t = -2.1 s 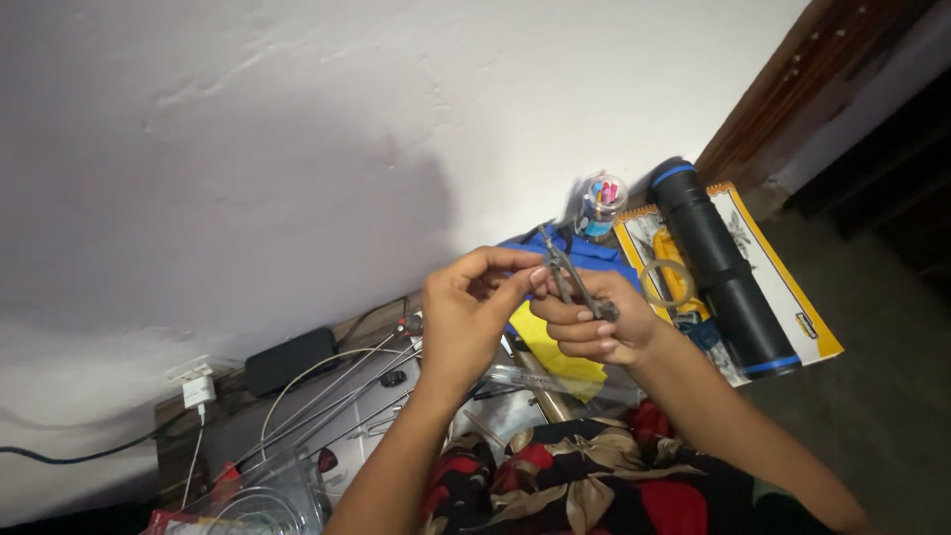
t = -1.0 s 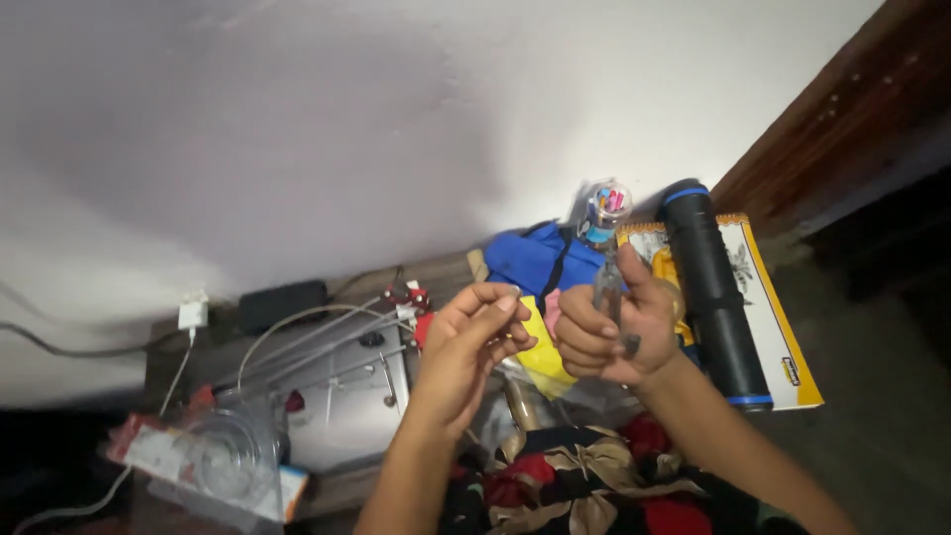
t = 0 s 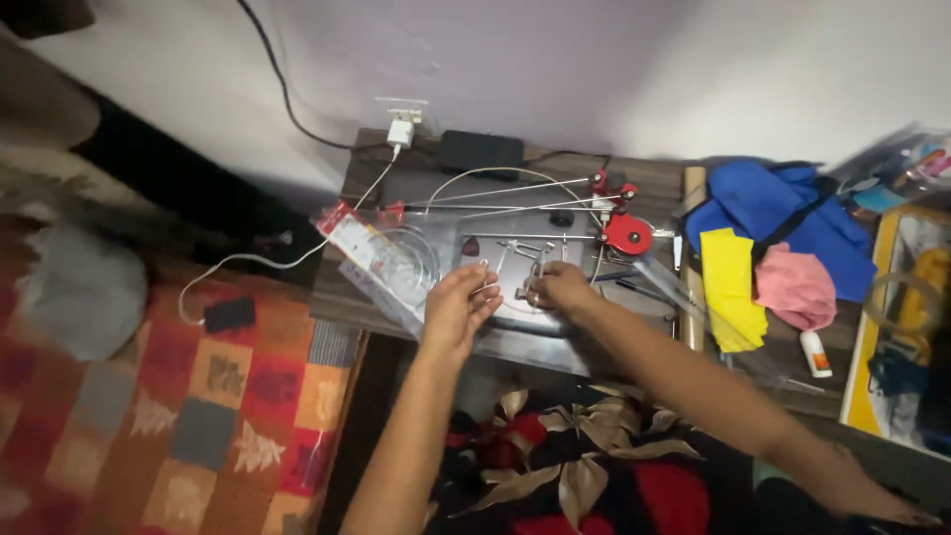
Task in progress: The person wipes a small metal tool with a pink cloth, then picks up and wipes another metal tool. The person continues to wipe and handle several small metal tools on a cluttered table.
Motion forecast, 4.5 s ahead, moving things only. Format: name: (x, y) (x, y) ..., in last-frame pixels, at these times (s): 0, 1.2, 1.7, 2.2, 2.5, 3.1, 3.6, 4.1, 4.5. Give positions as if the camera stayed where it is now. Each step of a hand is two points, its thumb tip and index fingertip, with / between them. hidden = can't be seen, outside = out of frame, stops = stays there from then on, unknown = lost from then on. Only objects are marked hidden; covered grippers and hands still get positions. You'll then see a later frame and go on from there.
slim metal drafting compass: (519, 248) (617, 238) (831, 194) (918, 183) (943, 170) outside outside outside outside
tiny metal tightening key: (484, 266) (592, 213) (833, 157) (937, 147) outside outside outside outside outside
left hand: (480, 272)/(484, 270) (576, 224)/(582, 206) (815, 172)/(814, 146) (924, 157)/(910, 130) outside/(942, 117) outside/(927, 77) outside outside outside
right hand: (534, 281)/(531, 275) (620, 265)/(622, 231) (840, 221)/(836, 179) (929, 211)/(928, 171) outside outside outside outside outside

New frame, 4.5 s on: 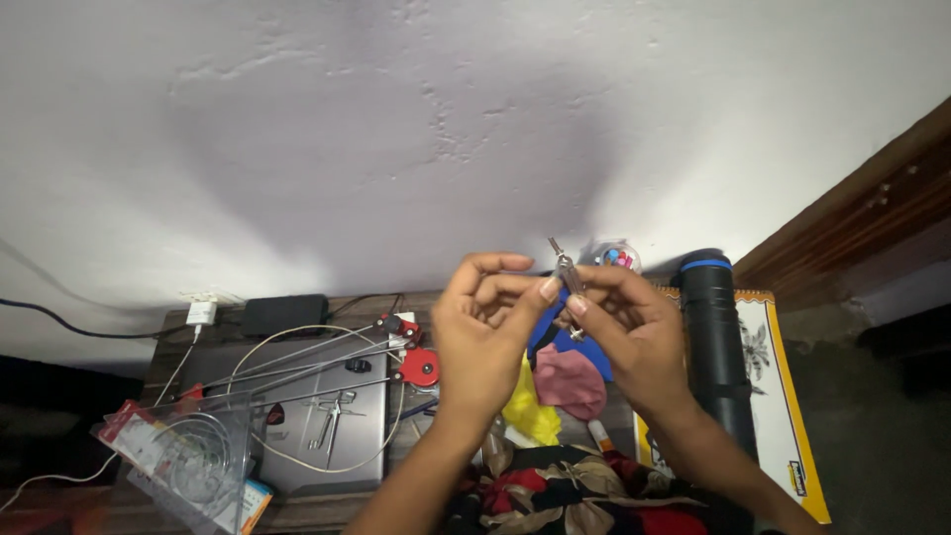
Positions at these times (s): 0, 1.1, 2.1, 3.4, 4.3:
slim metal drafting compass: (571, 285) (564, 293) (572, 315) (608, 286) (588, 305)
tiny metal tightening key: (557, 273) (546, 276) (551, 300) (566, 284) (583, 288)
left hand: (543, 285)/(525, 260) (536, 285)/(530, 277) (540, 304)/(523, 299) (547, 297)/(547, 281) (569, 299)/(572, 289)
right hand: (578, 305)/(570, 275) (571, 312)/(562, 283) (587, 336)/(576, 307) (609, 279)/(599, 319) (594, 318)/(594, 357)

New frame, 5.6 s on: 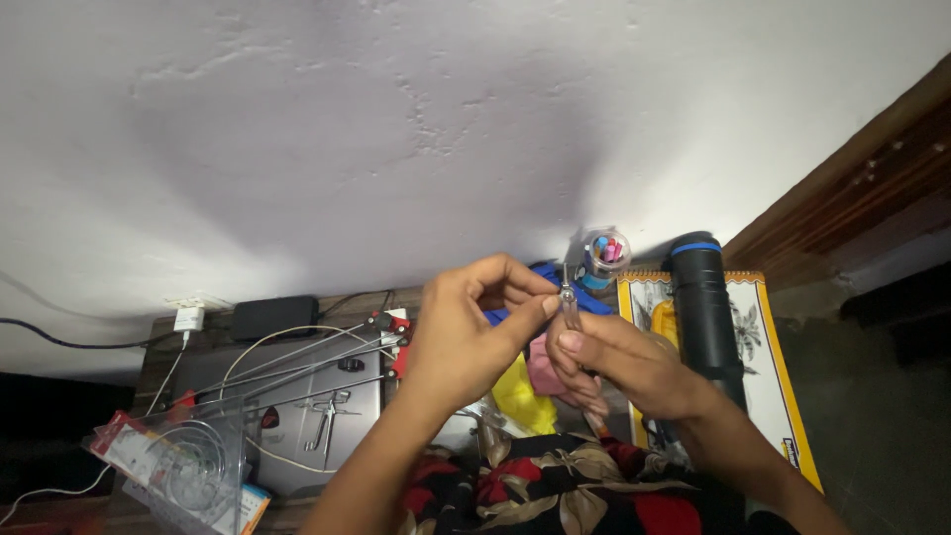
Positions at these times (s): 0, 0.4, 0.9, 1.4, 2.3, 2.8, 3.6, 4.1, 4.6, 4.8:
slim metal drafting compass: (571, 312) (570, 315) (567, 319) (564, 323) (552, 322) (548, 319) (539, 321) (528, 331) (537, 343) (548, 333)
tiny metal tightening key: (562, 296) (562, 301) (558, 303) (553, 309) (542, 307) (541, 305) (534, 307) (522, 318) (531, 328) (543, 322)
left hand: (549, 300)/(547, 293) (550, 308)/(545, 300) (546, 307)/(541, 301) (541, 314)/(536, 305) (525, 311)/(521, 305) (533, 309)/(529, 304) (522, 317)/(518, 308) (509, 325)/(504, 314) (514, 329)/(510, 320) (532, 328)/(530, 322)
right hand: (570, 334)/(575, 368) (574, 343)/(581, 379) (565, 340)/(572, 380) (565, 346)/(570, 385) (551, 343)/(569, 387) (543, 342)/(546, 386) (526, 352)/(517, 374) (515, 362)/(523, 392) (524, 374)/(522, 401) (535, 364)/(525, 387)

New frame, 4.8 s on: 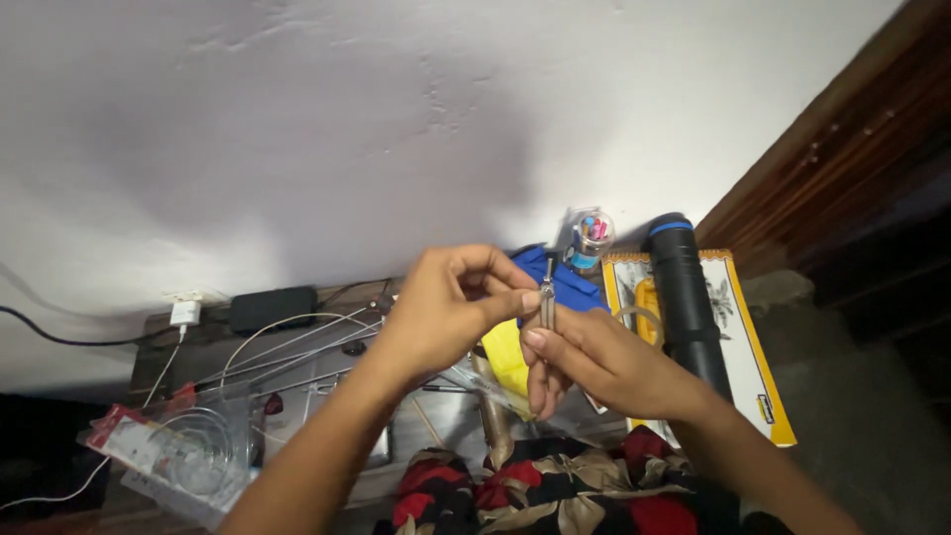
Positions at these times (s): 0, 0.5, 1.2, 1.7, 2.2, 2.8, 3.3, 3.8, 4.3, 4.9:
slim metal drafting compass: (547, 303) (554, 310) (554, 327) (555, 301) (562, 309) (577, 329) (587, 331) (586, 320) (578, 301) (570, 300)
tiny metal tightening key: (542, 293) (550, 297) (545, 314) (550, 281) (559, 292) (569, 309) (578, 307) (579, 299) (571, 283) (561, 280)
left hand: (532, 298)/(529, 294) (542, 303)/(536, 301) (532, 316)/(517, 299) (528, 291)/(535, 273) (535, 319)/(545, 281) (545, 325)/(555, 296) (558, 309)/(567, 296) (556, 298)/(569, 283) (549, 294)/(559, 271) (526, 288)/(547, 268)
right hand: (535, 334)/(526, 358) (543, 339)/(540, 365) (548, 355)/(557, 382) (551, 323)/(547, 362) (558, 337)/(557, 372) (587, 359)/(594, 397) (594, 357)/(602, 391) (592, 355)/(602, 387) (581, 333)/(570, 366) (573, 336)/(569, 369)

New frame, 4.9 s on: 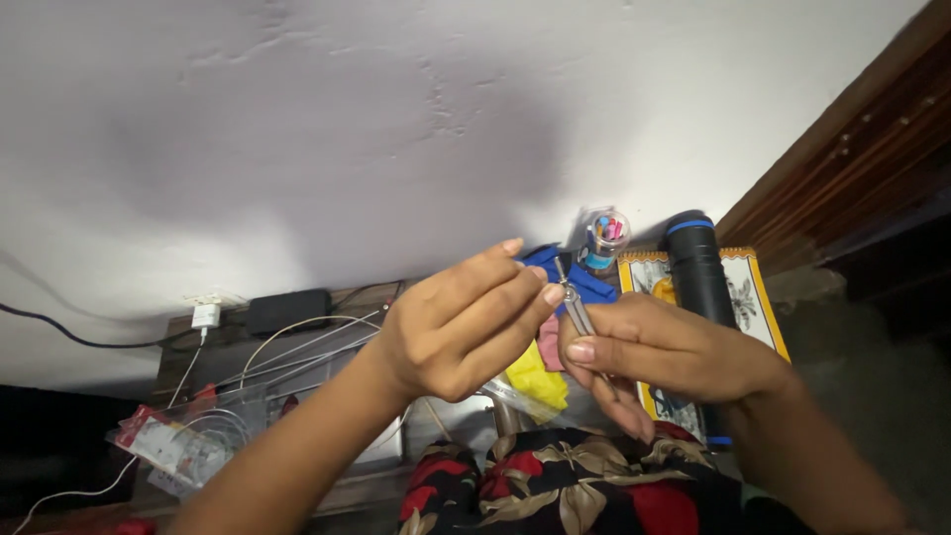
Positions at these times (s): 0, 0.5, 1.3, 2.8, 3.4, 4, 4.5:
slim metal drafting compass: (576, 311) (565, 338) (465, 330) (318, 405) (322, 404) stops
tiny metal tightening key: (566, 291) (545, 311) (400, 337) (336, 416) hidden hidden hidden
left hand: (532, 298)/(552, 279) (525, 322)/(537, 309) (395, 354)/(404, 340) (336, 420)/(340, 416) (340, 427)/(342, 426) (337, 410)/(338, 411) (330, 416)/(327, 414)
right hand: (580, 346)/(577, 379) (576, 354)/(601, 390) (476, 339)/(454, 352) (357, 407)/(362, 395) (369, 405)/(366, 394) (444, 384)/(441, 375) (450, 377)/(449, 375)

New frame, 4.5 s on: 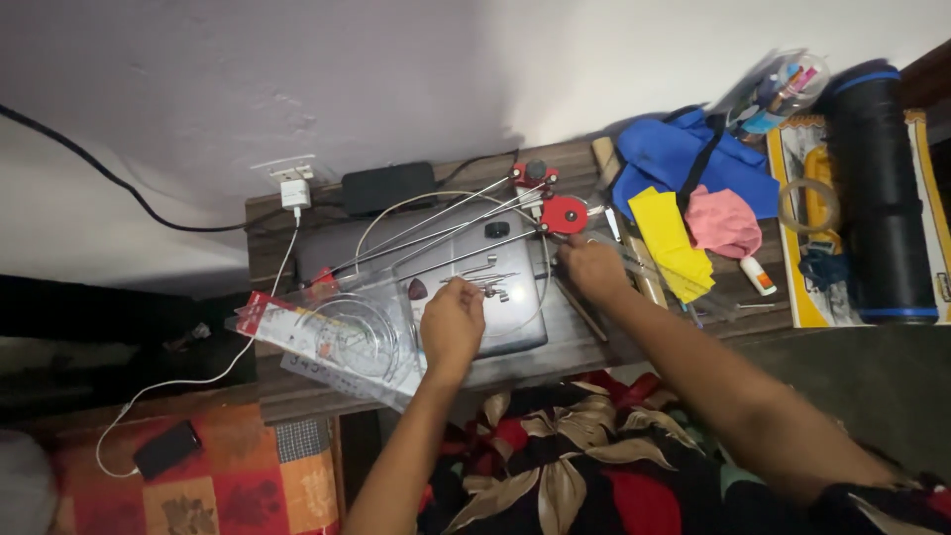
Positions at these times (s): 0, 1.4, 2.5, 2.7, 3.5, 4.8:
small metal bow compass: hidden (594, 236) (751, 118) (807, 112) (860, 102) (886, 114)
tiny metal tightening key: hidden hidden (725, 99) (819, 89) (857, 79) (866, 97)
left hand: (479, 295)/(474, 293) (504, 251)/(501, 248) (719, 120)/(715, 105) (808, 109)/(808, 82) (846, 89)/(828, 79) (858, 105)/(837, 102)
right hand: (571, 262)/(568, 260) (602, 243)/(595, 233) (764, 123)/(727, 118) (803, 128)/(769, 116) (874, 112)/(838, 94) (907, 133)/(882, 117)

